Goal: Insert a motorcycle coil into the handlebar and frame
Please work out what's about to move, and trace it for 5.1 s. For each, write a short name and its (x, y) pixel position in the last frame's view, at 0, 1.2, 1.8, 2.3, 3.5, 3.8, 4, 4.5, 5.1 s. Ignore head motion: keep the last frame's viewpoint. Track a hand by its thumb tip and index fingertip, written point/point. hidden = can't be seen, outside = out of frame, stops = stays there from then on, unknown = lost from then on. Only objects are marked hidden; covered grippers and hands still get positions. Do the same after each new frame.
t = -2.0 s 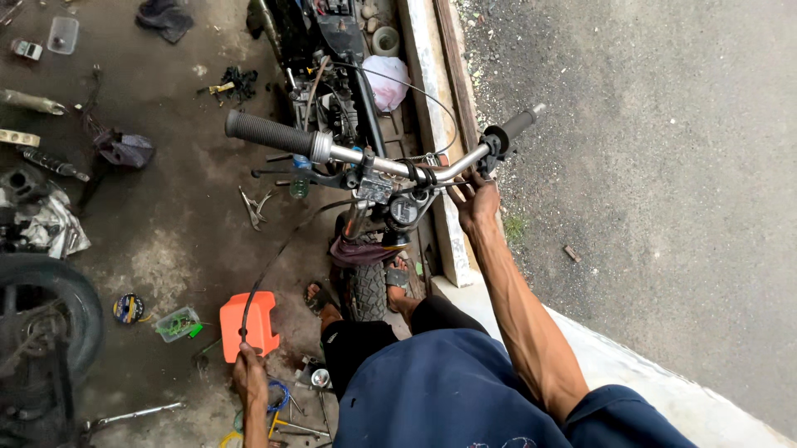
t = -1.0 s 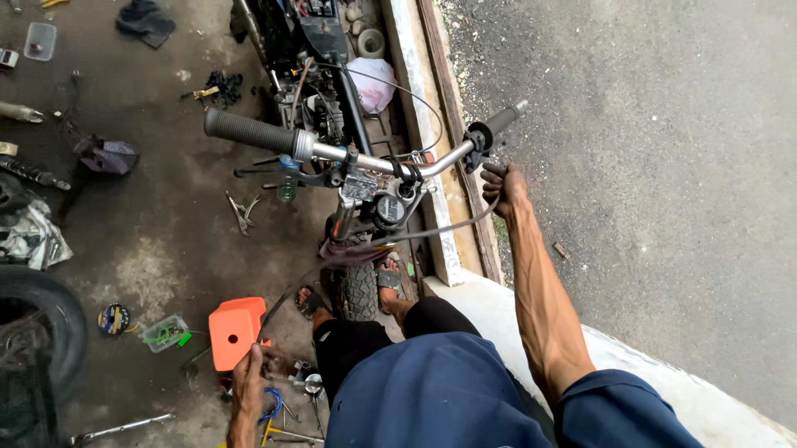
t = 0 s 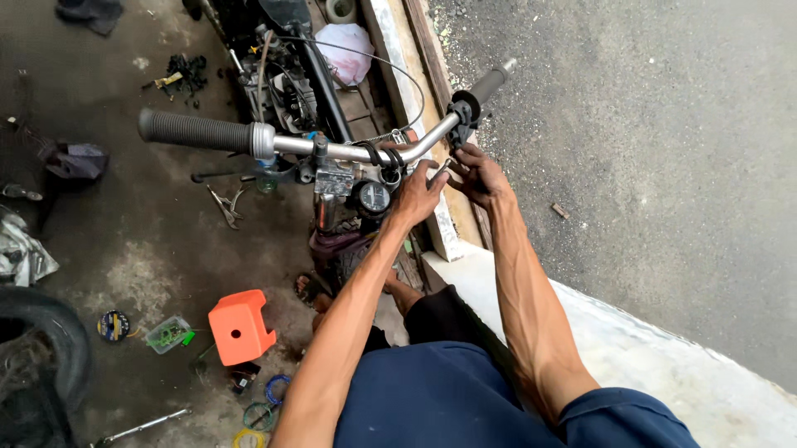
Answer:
black control cable: (435, 178) (377, 248) (451, 236) (450, 250) (396, 266) (399, 257) (399, 261) (407, 244) (444, 217)
left hand: (450, 175)/(442, 171) (457, 161)/(458, 143) (457, 151)/(458, 135) (457, 152)/(461, 139) (449, 165)/(450, 147) (454, 160)/(455, 144) (456, 156)/(459, 144) (461, 158)/(463, 153) (524, 77)/(489, 74)
right hand: (456, 154)/(455, 144) (478, 128)/(481, 124) (487, 116)/(495, 114) (476, 139)/(480, 124) (481, 139)/(489, 124) (476, 136)/(477, 119) (476, 139)/(484, 120) (464, 146)/(451, 160) (466, 154)/(459, 153)

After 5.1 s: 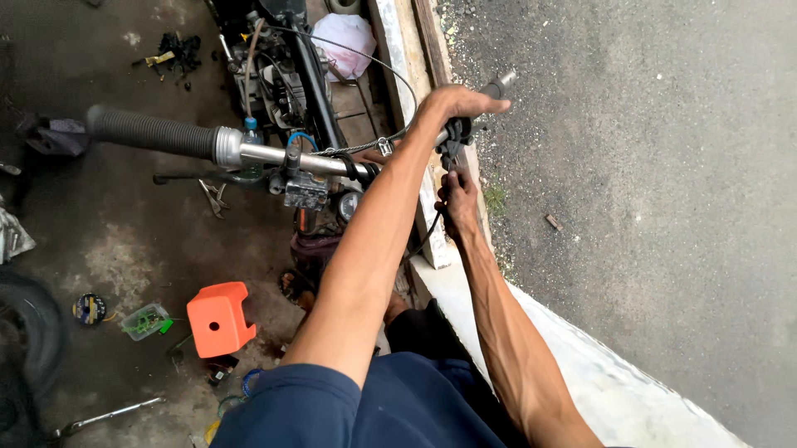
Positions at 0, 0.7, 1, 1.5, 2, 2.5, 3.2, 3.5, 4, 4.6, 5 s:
black control cable: (426, 238) (429, 230) (433, 234) (434, 239) (435, 238) (433, 237) (416, 208) (414, 208) (423, 186) stops
left hand: (515, 103)/(481, 93) (489, 127)/(480, 126) (484, 123)/(475, 127) (492, 118)/(469, 122) (486, 117)/(467, 124) (488, 122)/(465, 123) (485, 115)/(467, 119) (484, 116)/(466, 121) (487, 120)/(470, 127) (487, 127)/(473, 132) (484, 119)/(468, 124)
right hand: (452, 174)/(445, 172) (461, 157)/(459, 158) (464, 158)/(462, 157) (466, 155)/(464, 157) (464, 157)/(461, 157) (464, 154)/(462, 153) (442, 166)/(446, 151) (442, 165)/(449, 148) (436, 165)/(448, 146) (439, 166)/(440, 159) (428, 165)/(435, 158)

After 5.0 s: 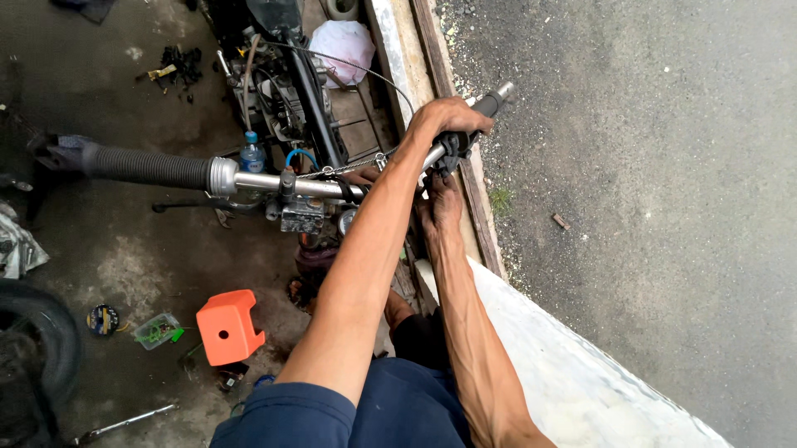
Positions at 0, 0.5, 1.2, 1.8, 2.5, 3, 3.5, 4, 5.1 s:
black control cable: (423, 194) (427, 194) (424, 191) (373, 254) (367, 262) (363, 268) (419, 268) (488, 319) (446, 288)
chrome motorcycle handlebar with black grips: (339, 189) (339, 190) (342, 187) (341, 185) (350, 185) (348, 183) (355, 187) (357, 185) (351, 186)
left hand: (484, 131)/(468, 135) (489, 135)/(477, 139) (490, 127)/(474, 131) (434, 194)/(425, 183) (439, 185)/(437, 193) (433, 182)/(432, 194) (437, 167)/(431, 180) (477, 214)/(475, 221) (443, 150)/(443, 164)
right hand: (429, 177)/(435, 170) (432, 177)/(434, 172) (432, 171)/(434, 162) (433, 185)/(438, 175) (529, 77)/(521, 91) (476, 80)/(501, 100) (462, 107)/(485, 111) stops

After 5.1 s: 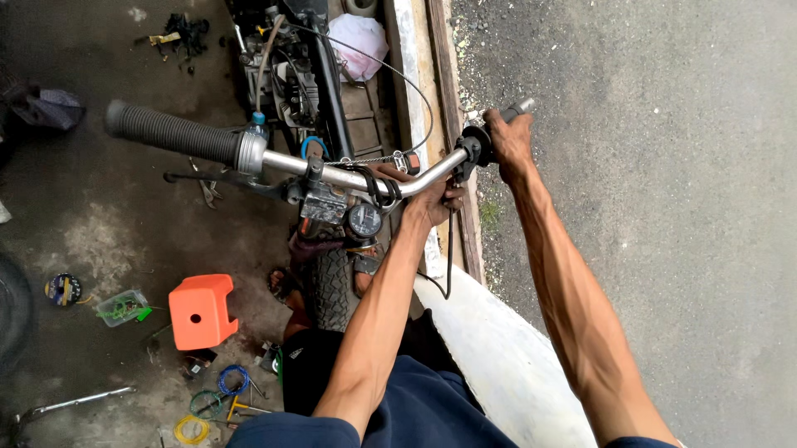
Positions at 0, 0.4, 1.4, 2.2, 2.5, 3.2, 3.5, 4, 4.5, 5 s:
black control cable: (445, 294) (443, 286) (452, 272) (436, 296) (453, 187) (451, 253) (459, 235) (486, 224) (502, 260) (465, 183)
left hand: (457, 157)/(456, 171) (454, 156)/(453, 174) (454, 161)/(459, 171) (469, 178)/(460, 172) (464, 179)/(454, 171) (456, 187)/(459, 176) (469, 179)/(462, 173) (478, 179)/(469, 169) (479, 186)/(472, 175) (473, 168)/(468, 167)

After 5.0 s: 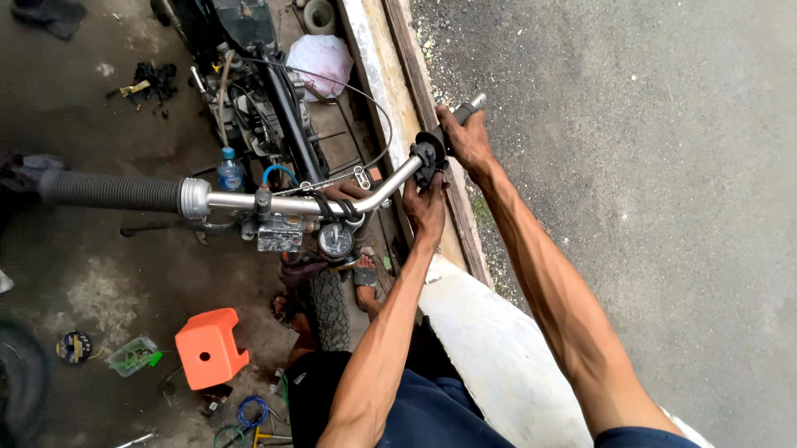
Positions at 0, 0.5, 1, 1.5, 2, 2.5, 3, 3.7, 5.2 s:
black control cable: (433, 187) (441, 221) (435, 205) (436, 207) (427, 247) (403, 282) (388, 269) (390, 240) (289, 338)
left hand: (439, 171)/(434, 170) (440, 178)/(427, 173) (433, 180)/(424, 176) (423, 193)/(422, 177) (436, 192)/(430, 181) (416, 197)/(418, 195) (401, 194)/(405, 202) (379, 256)/(393, 258) (227, 426)/(233, 427)
right hand: (439, 106)/(460, 121) (438, 182)/(433, 181) (437, 190)/(432, 194) (437, 192)/(431, 195) (434, 197)/(429, 191) (414, 206)/(406, 215) (408, 194)/(401, 202) (412, 191)/(403, 190) (380, 229)/(388, 223)

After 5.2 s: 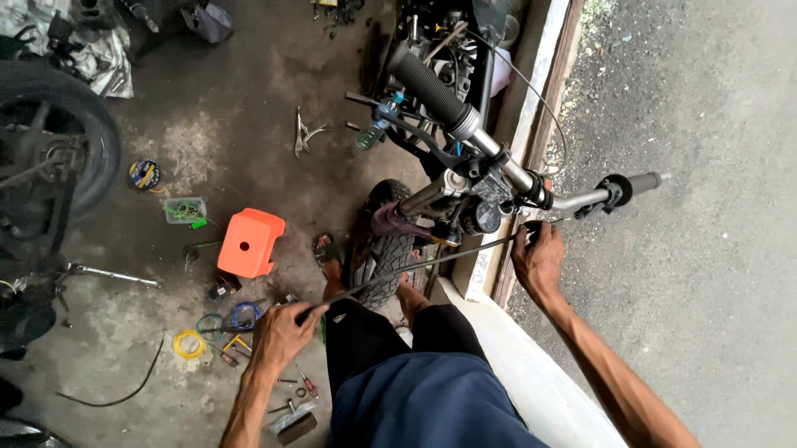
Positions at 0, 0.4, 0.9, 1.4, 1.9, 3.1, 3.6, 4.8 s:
black control cable: (405, 269) (384, 277) (340, 270) (464, 292) (372, 326) (451, 297) (439, 330) (283, 316)
left hand: (328, 307)/(321, 311) (323, 289)/(316, 289) (314, 275)/(318, 266) (346, 304)/(349, 301) (266, 350)/(263, 341) (274, 249)/(292, 236) (312, 237)/(314, 228) unknown
right hand: (524, 228)/(530, 227) (525, 235)/(528, 235) (452, 271)/(456, 255) (194, 219)/(222, 211) (248, 248)/(264, 247) (349, 240)/(342, 277) (331, 291)/(319, 275) (294, 338)/(297, 310)

